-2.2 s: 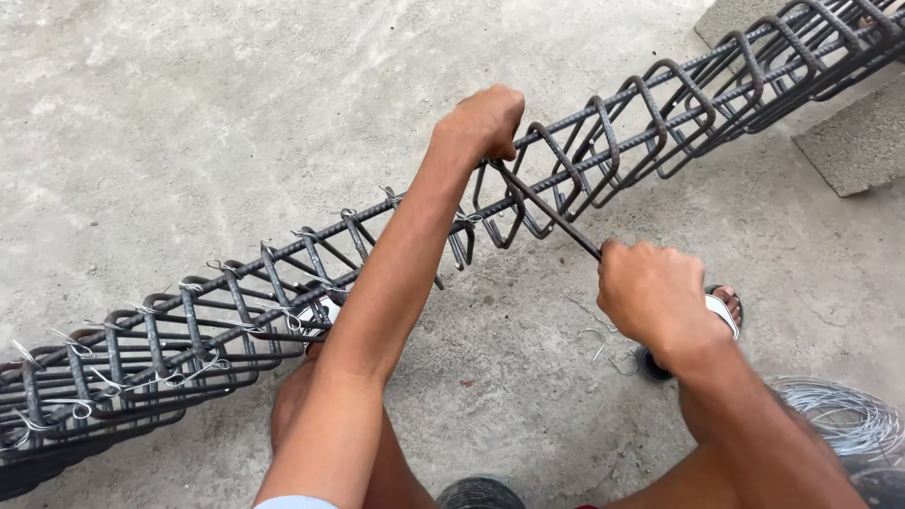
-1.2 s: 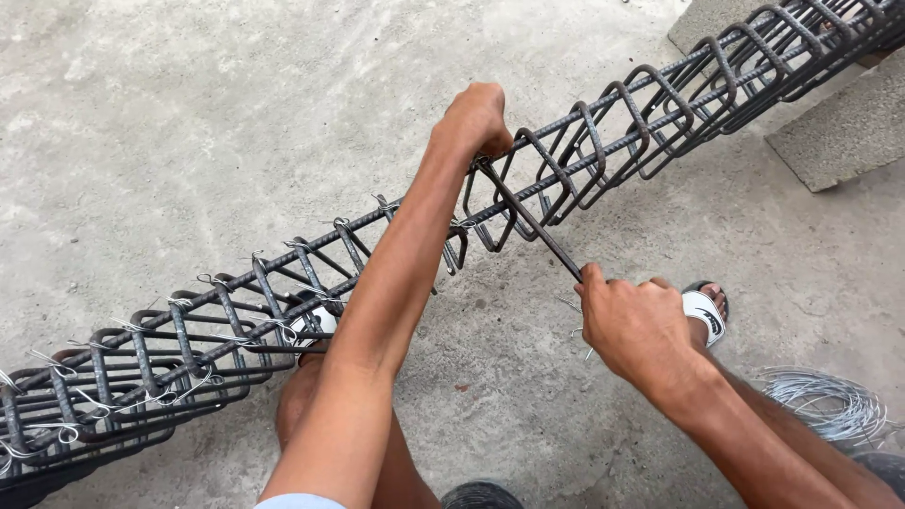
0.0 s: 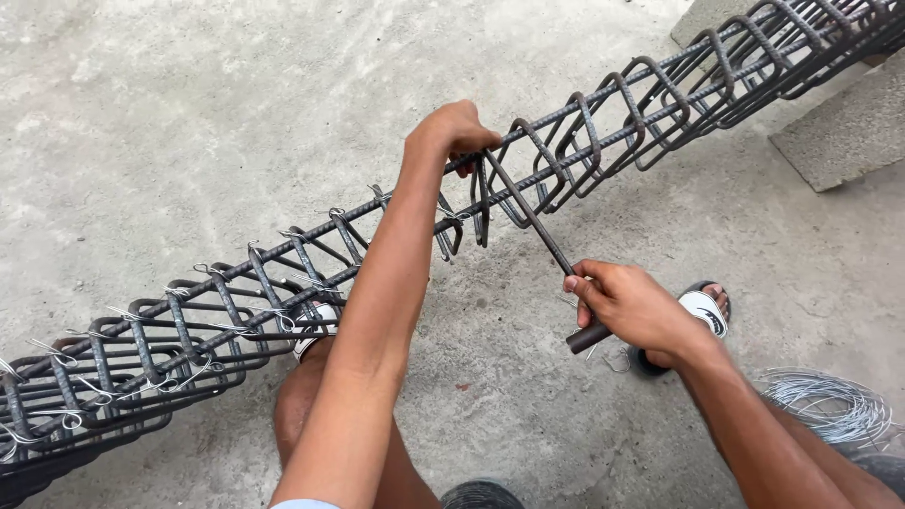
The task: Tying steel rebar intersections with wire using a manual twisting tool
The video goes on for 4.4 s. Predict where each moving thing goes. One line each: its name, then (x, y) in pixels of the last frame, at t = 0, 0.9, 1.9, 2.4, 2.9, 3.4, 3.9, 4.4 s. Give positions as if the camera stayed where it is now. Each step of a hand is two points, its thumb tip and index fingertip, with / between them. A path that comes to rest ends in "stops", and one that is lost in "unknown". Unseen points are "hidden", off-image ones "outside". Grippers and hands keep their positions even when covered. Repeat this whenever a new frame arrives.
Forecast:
T-handled steel hook tool: (544, 236) (554, 237) (556, 244) (559, 243) (572, 212) (565, 219) (577, 219) (589, 159)
left hand: (484, 145)/(474, 154) (497, 147)/(492, 147) (483, 147)/(490, 152) (485, 149)/(485, 151) (487, 132)/(465, 154) (491, 195)/(485, 195) (517, 194)/(502, 194) (480, 185)/(486, 194)
right hand: (576, 288)/(568, 302) (589, 283)/(600, 290) (588, 275)/(587, 296) (598, 268)/(600, 289) (613, 241)/(615, 271) (600, 263)/(608, 266) (615, 265)/(626, 265) (624, 210)/(604, 211)

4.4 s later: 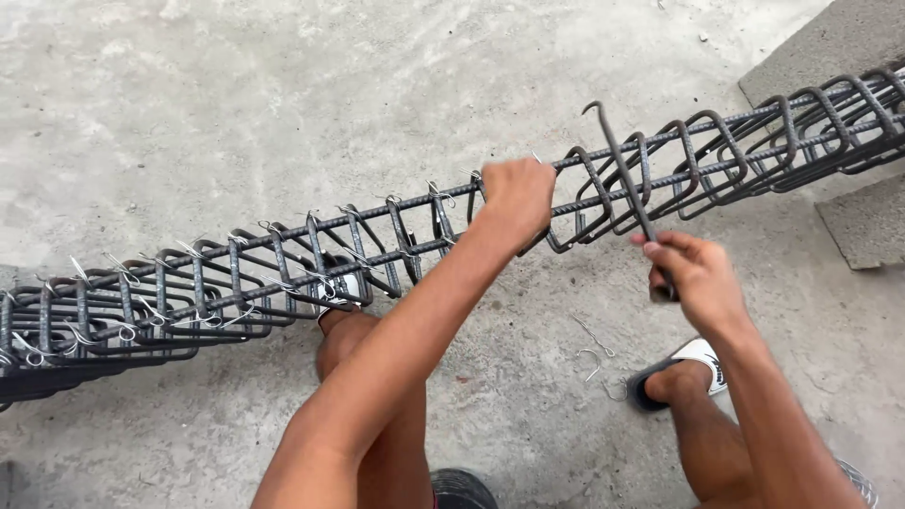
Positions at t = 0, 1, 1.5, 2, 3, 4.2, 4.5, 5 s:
T-handled steel hook tool: (631, 191) (616, 183) (592, 196) (606, 176) (628, 166) (629, 180) (633, 185) (634, 190)
left hand: (520, 194)/(524, 204) (539, 213)/(548, 210) (542, 213)/(548, 209) (540, 215)/(547, 209) (544, 225)/(543, 207) (521, 154)/(509, 158) (547, 164)/(517, 162) (538, 169)/(521, 158)
right hand: (654, 247)/(634, 244) (658, 203)/(633, 192) (647, 196)/(617, 195) (646, 187)/(621, 182) (672, 179)/(642, 172) (691, 191)/(648, 188) (696, 194)/(652, 193) (695, 202)/(652, 199)

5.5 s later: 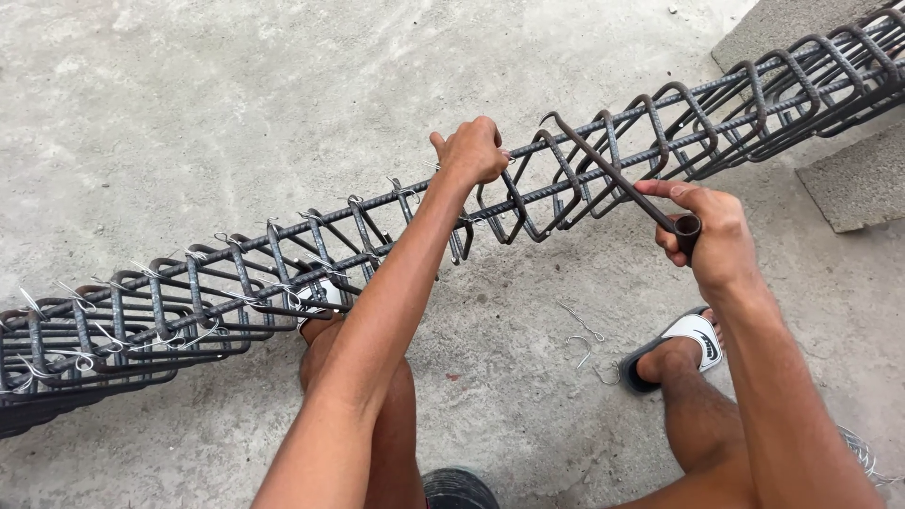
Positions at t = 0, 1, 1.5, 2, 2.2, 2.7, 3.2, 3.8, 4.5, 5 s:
T-handled steel hook tool: (619, 180) (812, 256) (664, 338) (647, 347) (644, 350) (646, 358) (621, 358) (616, 329) (778, 186) (642, 145)
short silver tie wire: (578, 321) (578, 321) (578, 321) (578, 321) (578, 321) (578, 321) (578, 321) (541, 293) stops
left hand: (497, 158)/(498, 157) (639, 263)/(618, 268) (493, 393)/(488, 389) (510, 376)/(503, 377) (513, 369)/(505, 368) (519, 377)/(511, 379) (535, 387)/(540, 328) (530, 335)/(522, 329) (527, 338)/(526, 342) (526, 350)/(526, 348)
right hand: (684, 190)/(640, 190) (878, 270)/(837, 263) (665, 331)/(674, 353) (673, 335)/(662, 349) (675, 343)/(658, 348) (667, 377)/(670, 382) (668, 337)/(642, 358) (611, 338)/(638, 359) (820, 243)/(810, 203) (647, 199)/(659, 161)

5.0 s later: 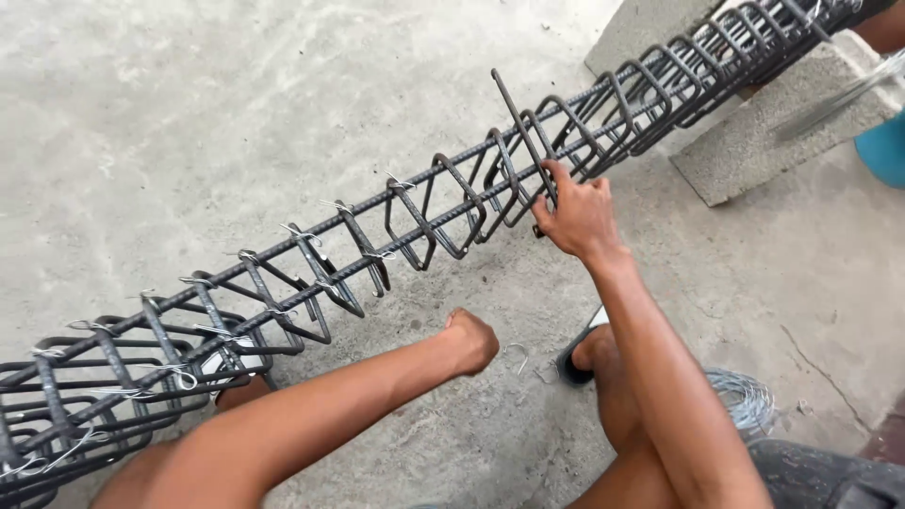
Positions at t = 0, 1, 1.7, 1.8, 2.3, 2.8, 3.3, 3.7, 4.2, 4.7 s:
short silver tie wire: (471, 305) (479, 296) (483, 290) (485, 287) (490, 282) (481, 336) (463, 437) (464, 439) (475, 389) (482, 352)
left hand: (465, 358)/(465, 356) (432, 291)/(431, 320) (457, 275)/(454, 286) (457, 269)/(451, 282) (456, 262)/(457, 296) (492, 284)/(438, 324) (484, 411)/(426, 422) (489, 416)/(434, 436) (501, 355)/(466, 377) (475, 343)/(458, 359)
right hand: (546, 197)/(549, 161) (518, 268)/(511, 242) (510, 283)/(515, 282) (511, 280)/(514, 279) (528, 276)/(523, 264) (513, 333)/(508, 345) (511, 429)/(506, 447) (515, 442)/(516, 461) (518, 354)/(525, 380) (527, 357)/(501, 356)

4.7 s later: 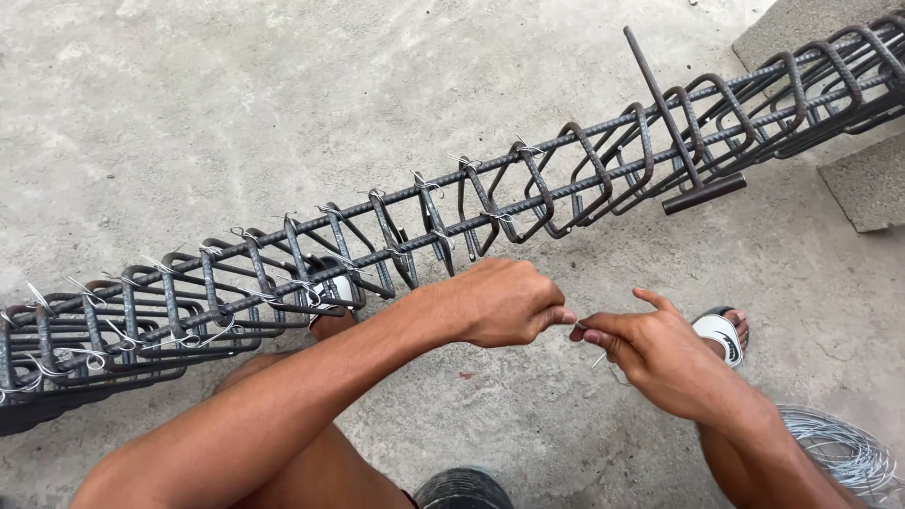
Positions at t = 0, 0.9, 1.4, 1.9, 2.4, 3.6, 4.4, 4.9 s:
short silver tie wire: (580, 324) (590, 263) (590, 234) (584, 230) (564, 229) stops
left hand: (565, 317)/(543, 330) (573, 227)/(519, 251) (489, 228)/(477, 221) (486, 206)/(475, 196) (525, 185)/(525, 189) (514, 208)/(505, 200) stops
right hand: (613, 344)/(585, 337) (632, 297)/(626, 292) (621, 250)/(616, 253) (616, 251)/(610, 252) (586, 243)/(576, 240) (582, 233)/(579, 240) stops

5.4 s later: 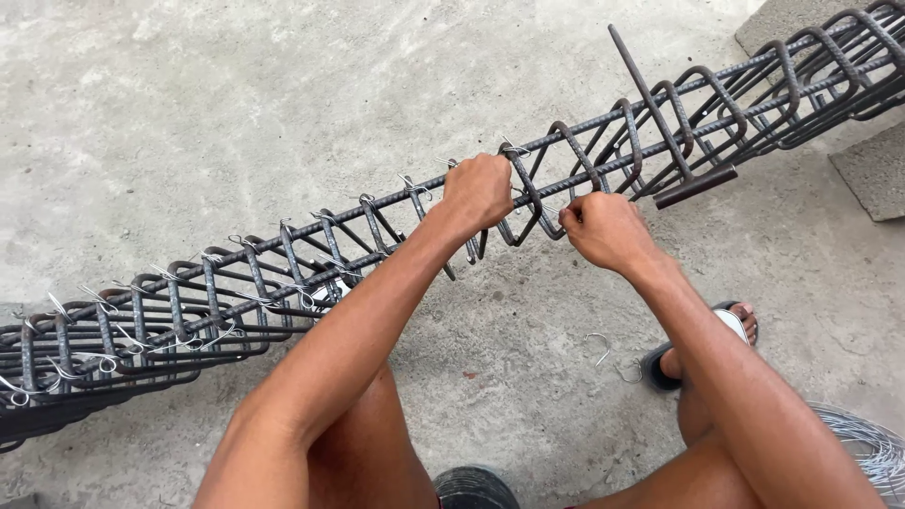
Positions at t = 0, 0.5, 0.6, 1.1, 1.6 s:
left hand: (500, 192)/(494, 191) (508, 195)/(513, 195) (513, 201)/(517, 201) (526, 203)/(526, 209) (521, 213)/(512, 218)

